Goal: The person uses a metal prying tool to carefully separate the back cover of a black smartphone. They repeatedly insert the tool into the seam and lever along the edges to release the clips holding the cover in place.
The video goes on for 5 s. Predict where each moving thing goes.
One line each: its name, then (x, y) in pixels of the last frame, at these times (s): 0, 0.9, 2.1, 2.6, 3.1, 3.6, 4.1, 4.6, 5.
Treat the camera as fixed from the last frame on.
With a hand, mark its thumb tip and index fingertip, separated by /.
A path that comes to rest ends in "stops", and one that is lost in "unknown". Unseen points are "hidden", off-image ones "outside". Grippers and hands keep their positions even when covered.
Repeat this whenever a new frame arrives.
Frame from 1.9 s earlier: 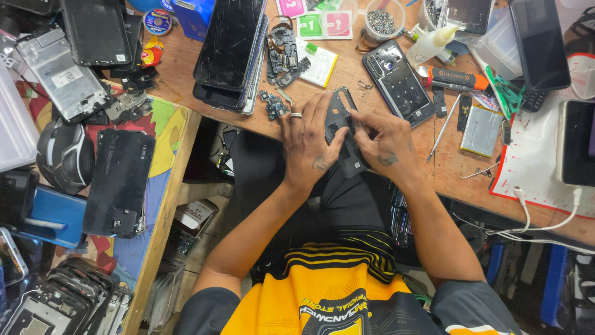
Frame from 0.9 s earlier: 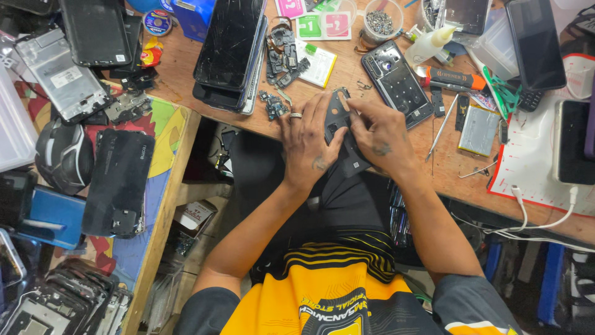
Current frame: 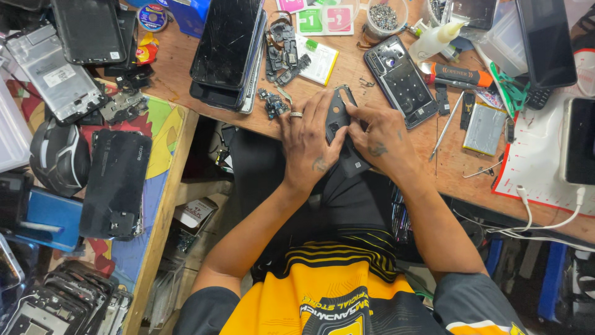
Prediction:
thin metal prying tool: (347, 105) (358, 106) (347, 91) (348, 93) (347, 93) (344, 92) (339, 85) (362, 79) (364, 94)
left hand: (345, 132)/(330, 90) (356, 122)/(332, 88) (352, 124)/(334, 87) (352, 124)/(333, 87) (350, 125)/(335, 87) (349, 126)/(333, 88) (346, 124)/(333, 88) (351, 128)/(334, 89) (346, 134)/(340, 101)
right hand: (351, 122)/(347, 106) (362, 119)/(361, 102) (352, 103)/(348, 90) (354, 106)/(350, 92) (354, 104)/(349, 93) (351, 103)/(346, 92) (344, 96)/(340, 86) (363, 87)/(367, 85) (356, 103)/(358, 94)

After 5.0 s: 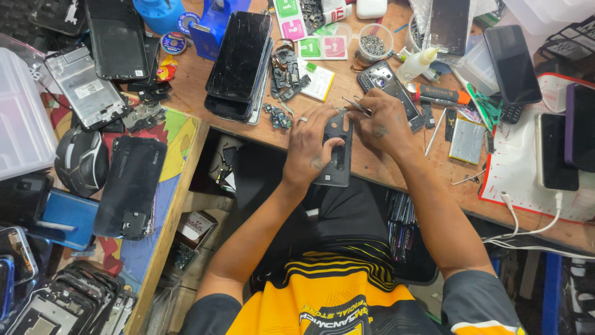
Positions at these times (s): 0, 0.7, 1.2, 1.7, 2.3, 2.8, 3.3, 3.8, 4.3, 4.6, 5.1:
black smartphone body with cutouts: (334, 147) (320, 145) stops
thin metal prying tool: (357, 106) (351, 110) (382, 114) (363, 123) (358, 118) (357, 119) (357, 120) (363, 117) (374, 113) (361, 114) (356, 117)
left hand: (343, 141)/(336, 111) (348, 131)/(338, 106) (350, 134)/(341, 106) (349, 131)/(350, 115) (348, 131)/(349, 118) (348, 134)/(350, 118) (347, 133)/(349, 118) (347, 133)/(350, 116) (347, 133)/(346, 115) (347, 133)/(343, 112) (348, 134)/(344, 110)
right hand: (350, 114)/(352, 107) (354, 116)/(356, 111) (372, 116)/(388, 125) (370, 132)/(364, 123) (368, 129)/(362, 123) (363, 133)/(359, 124) (362, 130)/(357, 121) (369, 124)/(369, 124) (365, 119)/(367, 111) (356, 115)/(357, 110) (360, 122)/(362, 112)

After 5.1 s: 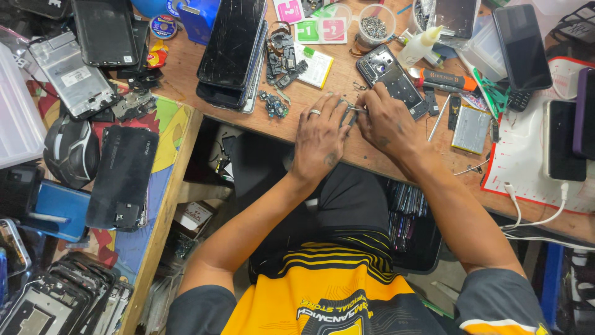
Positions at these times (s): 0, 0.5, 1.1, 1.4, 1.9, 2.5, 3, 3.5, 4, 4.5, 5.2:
thin metal prying tool: (357, 109) (359, 107) (358, 104) (358, 102) (354, 99) (353, 91) (389, 80) (346, 98) (343, 92) (373, 88) (371, 107)
left hand: (348, 127)/(345, 102) (347, 130)/(347, 105) (346, 131)/(348, 106) (347, 131)/(347, 107) (346, 131)/(347, 108) (347, 130)/(348, 108) (348, 134)/(344, 112) (347, 132)/(341, 107) (347, 133)/(341, 107) (349, 132)/(343, 109) (347, 131)/(351, 114)
right hand: (361, 114)/(363, 104) (364, 113)/(367, 103) (362, 111)/(365, 100) (363, 111)/(366, 98) (360, 104)/(363, 92) (364, 87)/(368, 79) (378, 72)/(373, 65) (355, 101)/(350, 94) (345, 93)/(345, 87) (352, 92)/(380, 98) (376, 118)/(372, 108)

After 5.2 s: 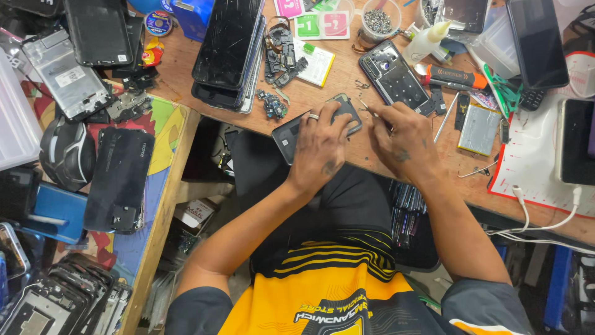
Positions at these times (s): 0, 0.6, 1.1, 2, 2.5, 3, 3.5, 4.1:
thin metal prying tool: (370, 109) (359, 112) (358, 108) (356, 104) (354, 97) (354, 106) (350, 104) (351, 98)
right hand: (375, 120)/(371, 110) (363, 119)/(361, 112) (366, 119)/(359, 109) (363, 115)/(355, 107) (358, 101)/(356, 94) (358, 111)/(356, 108) (355, 113)/(353, 110) (343, 102)/(345, 94)

